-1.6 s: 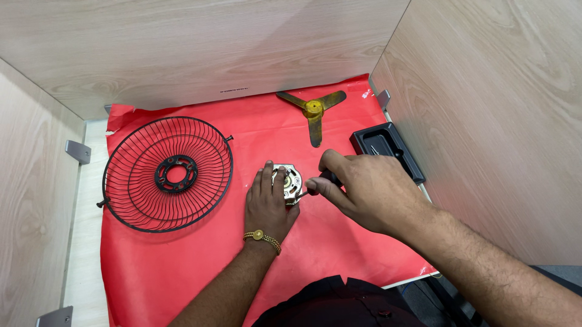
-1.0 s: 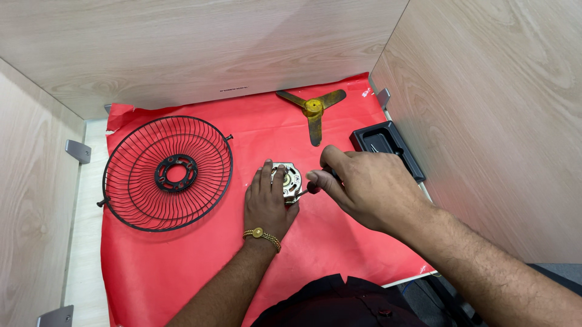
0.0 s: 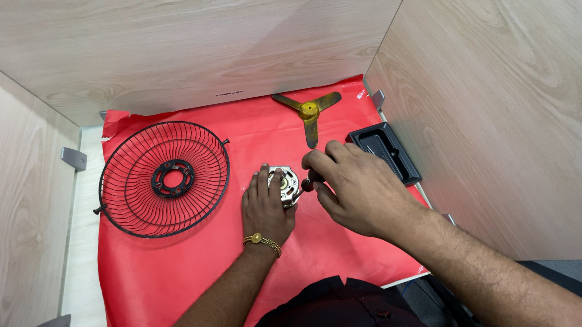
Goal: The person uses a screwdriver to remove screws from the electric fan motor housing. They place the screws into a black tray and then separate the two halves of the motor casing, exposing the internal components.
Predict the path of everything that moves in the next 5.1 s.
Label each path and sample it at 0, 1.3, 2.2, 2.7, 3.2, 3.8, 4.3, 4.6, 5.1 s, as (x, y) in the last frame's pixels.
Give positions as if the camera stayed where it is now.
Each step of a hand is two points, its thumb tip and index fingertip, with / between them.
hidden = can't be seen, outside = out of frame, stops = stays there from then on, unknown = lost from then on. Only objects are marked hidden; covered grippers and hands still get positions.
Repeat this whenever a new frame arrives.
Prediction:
right hand: (315, 186)/(311, 170) (311, 185)/(331, 178) (311, 182)/(325, 158) (308, 191)/(314, 165) (314, 184)/(333, 176) (305, 192)/(320, 166) (310, 188)/(321, 175) (312, 181)/(326, 170) (313, 182)/(329, 165)

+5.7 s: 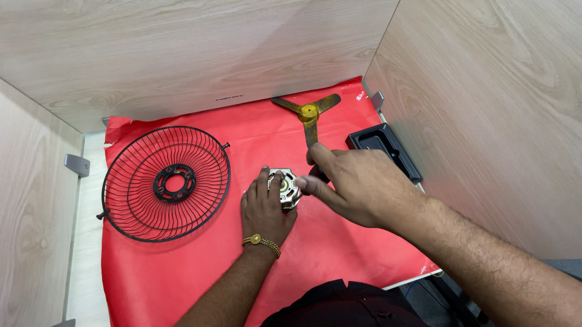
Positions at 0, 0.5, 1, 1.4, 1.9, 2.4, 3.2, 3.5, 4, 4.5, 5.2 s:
black-handled screwdriver: (314, 178) (310, 185) (310, 190) (312, 187) (311, 188) (314, 179) (311, 190) stops
right hand: (308, 184)/(322, 165) (306, 188)/(309, 165) (316, 182)/(331, 172) (304, 184)/(312, 159) (319, 181)/(342, 175) (306, 186)/(317, 161) (317, 183)/(332, 176) (314, 184)/(330, 180) (303, 193)/(314, 169) (314, 179)/(331, 174) (317, 183)/(331, 176)

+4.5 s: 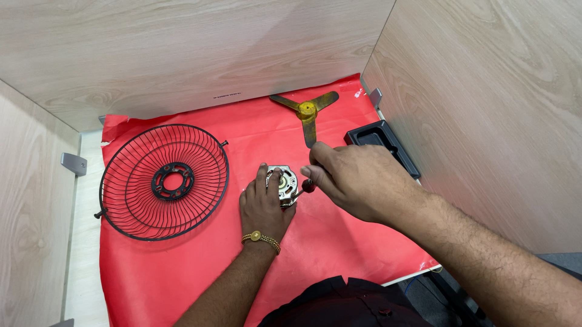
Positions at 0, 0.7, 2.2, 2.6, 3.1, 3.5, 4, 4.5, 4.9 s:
right hand: (312, 176)/(329, 171) (316, 179)/(330, 173) (300, 184)/(304, 168) (299, 186)/(314, 161) (310, 182)/(316, 172) (305, 187)/(310, 159) (315, 180)/(328, 174) (301, 191)/(313, 158) (310, 179)/(328, 175)

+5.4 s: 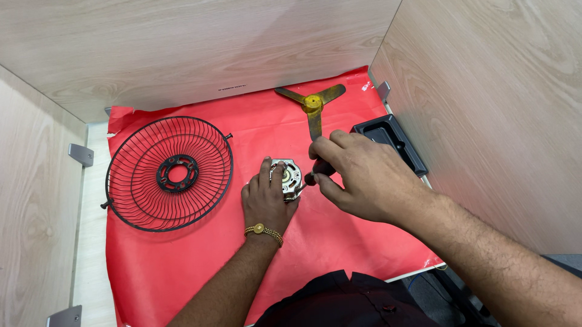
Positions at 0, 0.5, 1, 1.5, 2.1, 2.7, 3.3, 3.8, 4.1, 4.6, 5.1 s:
black-handled screwdriver: (314, 176) (316, 180) (344, 170) (354, 186) (341, 198) (308, 177) (342, 175) (372, 173) stops
silver fan motor: (285, 180) (284, 179) (285, 179) (282, 180) (268, 178) stops
long silver screw: hidden hidden hidden (302, 174) (300, 182) hidden hidden (315, 154) (328, 168) (344, 186) (364, 186)
left hand: (296, 200)/(279, 165) (297, 202)/(276, 166) (298, 202)/(277, 166) (300, 207)/(274, 171) (288, 203)/(260, 165) (297, 211)/(304, 196) (299, 203)/(292, 201) (303, 203)/(296, 196) (305, 198)/(292, 199) (326, 187)/(323, 191) (351, 180)/(352, 181)
right hand: (317, 180)/(322, 161) (333, 180)/(337, 162) (377, 156)/(388, 152) (386, 187)/(388, 189) (358, 218)/(374, 209) (319, 189)/(314, 178) (302, 179)/(303, 172) (317, 152)/(321, 152) (329, 172)/(332, 176) (350, 191)/(349, 191) (367, 191)/(364, 191)

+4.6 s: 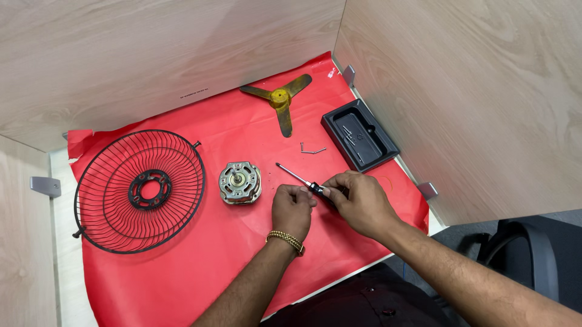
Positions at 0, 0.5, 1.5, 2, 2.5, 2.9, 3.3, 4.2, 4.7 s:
long silver screw: (320, 188) (341, 186) (334, 188) (331, 188) (328, 187) (330, 189) (329, 186) (328, 185) hidden
left hand: (305, 188)/(303, 192) (328, 178)/(330, 179) (342, 190)/(337, 185) (322, 188)/(318, 184) (319, 191)/(316, 186) (323, 192)/(318, 187) (323, 190)/(319, 185) (323, 190)/(317, 183) (329, 190)/(323, 183)
right hand: (328, 192)/(327, 190) (344, 190)/(343, 190) (358, 187)/(352, 184) (330, 180)/(340, 191) (325, 173)/(341, 205) (333, 180)/(336, 200) (334, 175)/(338, 200) (331, 172)/(334, 197) (332, 178)/(333, 192)

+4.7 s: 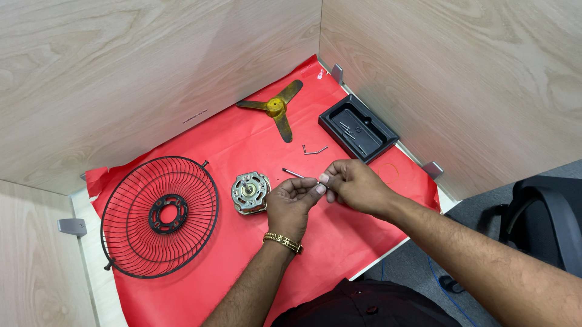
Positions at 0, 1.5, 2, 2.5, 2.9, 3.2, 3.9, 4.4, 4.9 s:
long silver screw: hidden hidden (326, 183) (322, 184) (318, 184) (315, 184) (314, 184) (314, 183) (320, 186)
right hand: (321, 176)/(324, 189) (325, 173)/(328, 184) (325, 170)/(337, 194) (322, 173)/(324, 185) (316, 175)/(317, 186) (316, 175)/(318, 186) (315, 180)/(319, 190) (315, 170)/(322, 190) (315, 173)/(330, 196)

